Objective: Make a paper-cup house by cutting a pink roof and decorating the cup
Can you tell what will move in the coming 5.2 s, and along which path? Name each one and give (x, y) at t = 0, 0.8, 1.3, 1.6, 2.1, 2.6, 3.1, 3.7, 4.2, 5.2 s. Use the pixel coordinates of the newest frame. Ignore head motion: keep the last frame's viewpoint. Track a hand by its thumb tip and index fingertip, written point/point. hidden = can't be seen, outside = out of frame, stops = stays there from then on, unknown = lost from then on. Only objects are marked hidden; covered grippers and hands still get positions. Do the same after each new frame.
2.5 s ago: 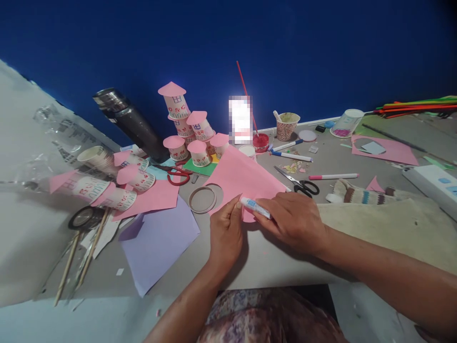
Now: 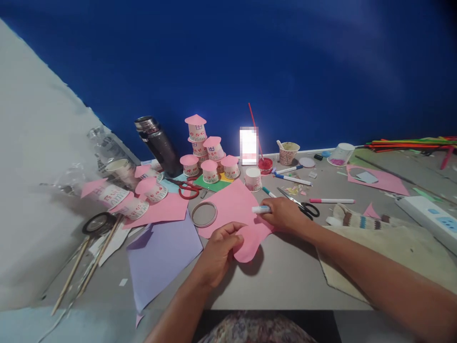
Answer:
white glue pen: (262, 210) (286, 190) (281, 195) (282, 188) (292, 182) (295, 182) (294, 183) (290, 195) (293, 190) (295, 192)
pink paper cone roof: (246, 244) (259, 231) (243, 241) stops
large pink paper sheet: (232, 207) (249, 222) stops
short decorated paper cup: (253, 178) (253, 178) (253, 178) (253, 178) (259, 178) (273, 194) (281, 200) (279, 201) (283, 203) (273, 198)
left hand: (251, 237)/(250, 230) (260, 221)/(253, 218) (250, 213)/(249, 205) (255, 187)/(245, 171) (260, 181)/(255, 169) (272, 201)/(275, 185) (276, 211)/(282, 193) (277, 210)/(286, 199) (280, 211)/(289, 195) (274, 205)/(277, 190)
right hand: (264, 213)/(265, 214) (273, 190)/(284, 200) (272, 197)/(276, 203) (281, 185)/(279, 191) (284, 181)/(286, 180) (288, 182)/(288, 182) (288, 184)/(285, 184) (283, 199)/(279, 200) (285, 191)/(282, 193) (287, 195)/(284, 194)

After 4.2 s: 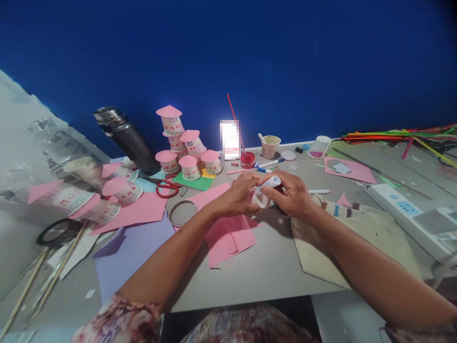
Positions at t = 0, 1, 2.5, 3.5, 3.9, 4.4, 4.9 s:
white glue pen: (269, 185) (272, 186) (274, 177) (277, 175) (279, 174) (276, 176) (250, 215)
pink paper cone roof: (221, 239) (221, 239) (221, 239) (221, 239) (221, 239) (223, 238) (236, 221)
short decorated paper cup: (259, 198) (251, 194) (255, 197) (252, 194) (248, 193) stops
left hand: (259, 206)/(267, 190) (254, 201)/(256, 185) (255, 206)/(257, 187) (255, 200)/(256, 184) (239, 187)/(241, 176) (223, 227)/(226, 224) (227, 221)/(218, 228)
right hand: (262, 187)/(259, 188) (264, 190)/(262, 189) (268, 177)/(267, 177) (269, 178)/(267, 175) (270, 177)/(269, 173) (269, 178)/(268, 178) (242, 221)/(238, 214)

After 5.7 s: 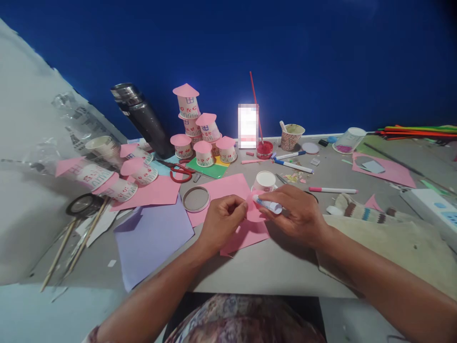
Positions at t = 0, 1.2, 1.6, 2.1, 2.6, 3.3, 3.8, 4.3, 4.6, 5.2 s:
white glue pen: (268, 205) (264, 210) (263, 213) (261, 219) (261, 217) (260, 220) (287, 189) (287, 187) (265, 210) (261, 215)
pink paper cone roof: (255, 208) (257, 215) (254, 220) (253, 217) (250, 216) (248, 220) (256, 218) (248, 214) (247, 217) (252, 221)
left hand: (246, 207)/(245, 215) (252, 217)/(242, 224) (249, 215)/(239, 226) (251, 215)/(240, 225) (251, 223)/(252, 228) (248, 216)/(242, 221) (245, 206)/(245, 211) (242, 203)/(242, 207) (238, 205)/(235, 208) (242, 206)/(238, 210)
right hand: (260, 209)/(259, 203) (263, 212)/(255, 208) (261, 216)/(253, 210) (262, 220)/(249, 217) (263, 218)/(252, 215) (264, 221)/(250, 219) (274, 191)/(274, 185) (276, 190)/(275, 185) (258, 213)/(256, 207) (256, 218)/(253, 212)

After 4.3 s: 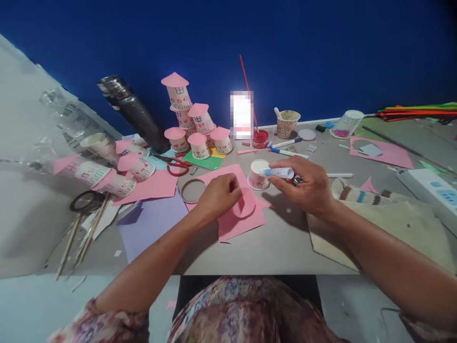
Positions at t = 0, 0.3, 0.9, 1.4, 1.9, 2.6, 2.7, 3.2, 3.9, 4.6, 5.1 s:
white glue pen: (279, 172) (258, 196) (255, 201) (272, 186) (269, 195) (284, 172) (285, 172) (283, 174) (289, 171) (286, 171) (285, 172)
pink paper cone roof: (243, 202) (242, 205) (246, 208) (243, 203) (241, 198) (267, 157) (267, 158) (263, 163) (262, 169) stops
left hand: (238, 192)/(238, 196) (233, 194)/(230, 197) (237, 195)/(233, 199) (233, 195)/(228, 197) (237, 193)/(228, 195) (247, 166)/(245, 165) (250, 163)/(248, 156) (267, 179)/(270, 145) (266, 180)/(269, 161) (254, 176)/(259, 157) (245, 170)/(252, 163)
right hand: (268, 176)/(267, 171) (252, 200)/(249, 194) (250, 205)/(247, 199) (264, 185)/(265, 189) (263, 196)/(253, 195) (276, 160)/(280, 165) (277, 159)/(280, 164) (271, 166)/(276, 170) (278, 164)/(282, 170) (278, 165)/(276, 168) (276, 167)/(275, 170)

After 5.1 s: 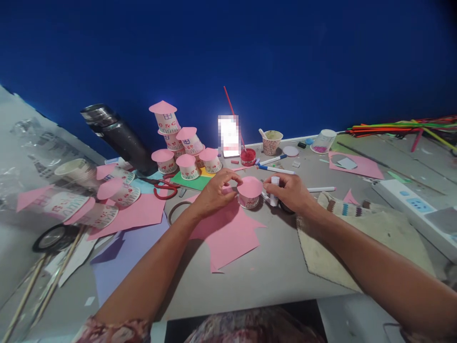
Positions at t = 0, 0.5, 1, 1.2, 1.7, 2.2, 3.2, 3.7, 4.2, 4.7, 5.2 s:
left hand: (236, 192)/(242, 184) (241, 183)/(233, 190) (245, 185)/(232, 190) (246, 185)/(231, 190) (245, 186)/(233, 191) (244, 187)/(234, 191) (243, 183)/(242, 180) (253, 186)/(254, 177) (259, 189)/(256, 177) (258, 189)/(255, 176) (240, 178)/(241, 178)
right hand: (266, 187)/(265, 189) (262, 184)/(269, 194) (257, 186)/(266, 193) (256, 187)/(266, 192) (255, 186)/(265, 190) (257, 188)/(265, 192) (258, 179)/(267, 185) (254, 177)/(265, 182) (255, 181)/(265, 182) stops

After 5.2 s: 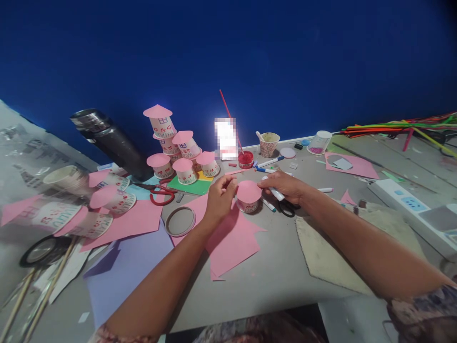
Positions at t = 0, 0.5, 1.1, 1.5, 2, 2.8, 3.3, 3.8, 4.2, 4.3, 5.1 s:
white glue pen: (275, 191) (274, 189) (268, 186) (271, 182) (268, 185) (268, 187) (270, 184) (276, 174) (276, 177) (275, 178) (271, 199)
pink paper cone roof: (248, 191) (248, 192) (247, 191) (247, 192) (247, 192) (247, 194) (247, 192) (247, 192) (247, 192) (249, 193) (227, 171)
short decorated paper cup: (248, 204) (248, 204) (248, 204) (248, 204) (248, 204) (248, 204) (248, 204) (248, 204) (248, 204) (249, 205) (242, 184)
left hand: (238, 182)/(239, 182) (239, 180)/(241, 182) (247, 197)/(247, 181) (245, 196)/(243, 175) (245, 195)/(243, 180) (249, 197)/(246, 184) (252, 198)/(248, 181) (244, 199)/(241, 178) (253, 210)/(245, 173) (250, 207)/(244, 173) (233, 182)/(224, 158)
right hand: (253, 186)/(265, 189) (255, 180)/(265, 187) (256, 191)/(247, 184) (256, 189)/(254, 182) (255, 194)/(251, 184) (255, 194)/(248, 185) (256, 193)/(248, 182) (261, 181)/(258, 177) (260, 181)/(259, 180) (261, 182)/(259, 180) (250, 191)/(261, 196)

